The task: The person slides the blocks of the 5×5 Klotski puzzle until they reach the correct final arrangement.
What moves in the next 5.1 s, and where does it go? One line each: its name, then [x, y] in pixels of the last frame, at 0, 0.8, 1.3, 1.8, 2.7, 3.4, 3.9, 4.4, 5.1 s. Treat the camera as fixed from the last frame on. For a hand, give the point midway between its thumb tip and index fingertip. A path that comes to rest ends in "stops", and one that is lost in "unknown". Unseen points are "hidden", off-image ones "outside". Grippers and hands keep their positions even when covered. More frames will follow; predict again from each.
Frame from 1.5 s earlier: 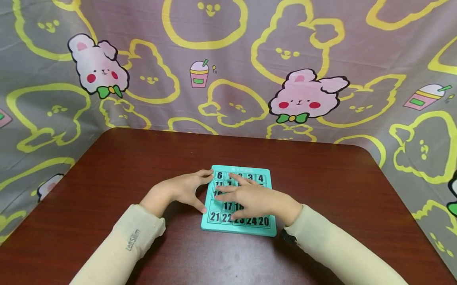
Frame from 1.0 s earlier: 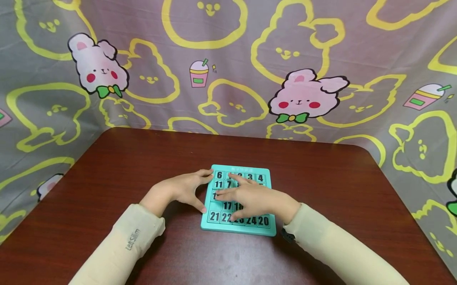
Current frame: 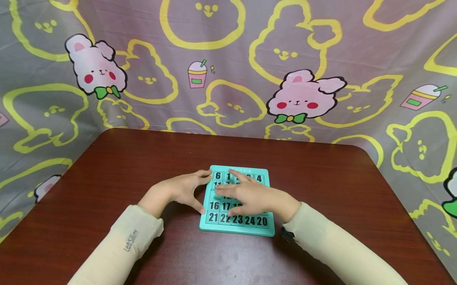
teal number 11 tile: [217, 185] [217, 187] [216, 195] stops
teal number 6 tile: [218, 176] [218, 176] [218, 176] [218, 176] [218, 176] [218, 181] [217, 185] stops
right hand: [220, 205] [220, 202] [220, 209] [221, 205] [222, 191] unknown

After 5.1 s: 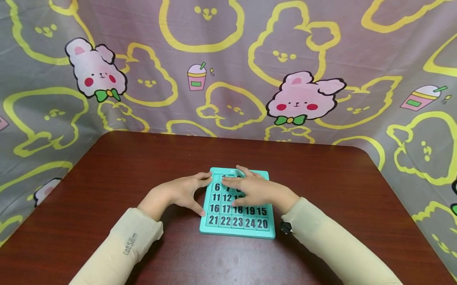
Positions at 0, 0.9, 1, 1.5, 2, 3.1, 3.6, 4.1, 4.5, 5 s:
teal number 2 tile: [239, 178] hidden hidden hidden [229, 179] stops
teal number 3 tile: [248, 180] [248, 180] [248, 180] [248, 180] [248, 180] [248, 180] [249, 179] [246, 179] [243, 179] [239, 179]

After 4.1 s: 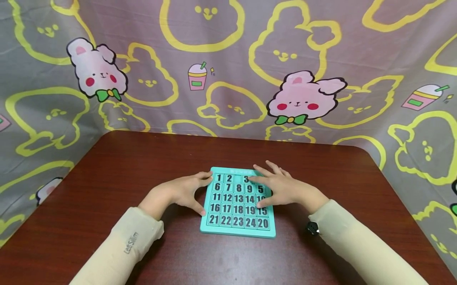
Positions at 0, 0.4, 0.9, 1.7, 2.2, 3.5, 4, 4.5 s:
teal number 4 tile: hidden hidden [259, 180] [254, 180] [250, 179] stops

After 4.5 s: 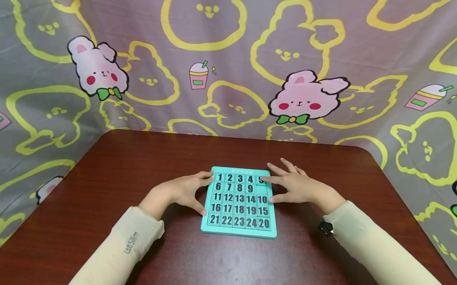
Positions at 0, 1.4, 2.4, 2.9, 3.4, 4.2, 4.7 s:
teal number 10 tile: [262, 199] [262, 196] [262, 189] stops
teal number 15 tile: [264, 211] [264, 211] [264, 211] [264, 211] [262, 203] stops
right hand: [265, 190] [269, 210] [271, 215] [271, 223] [270, 216] [272, 226] [270, 239]

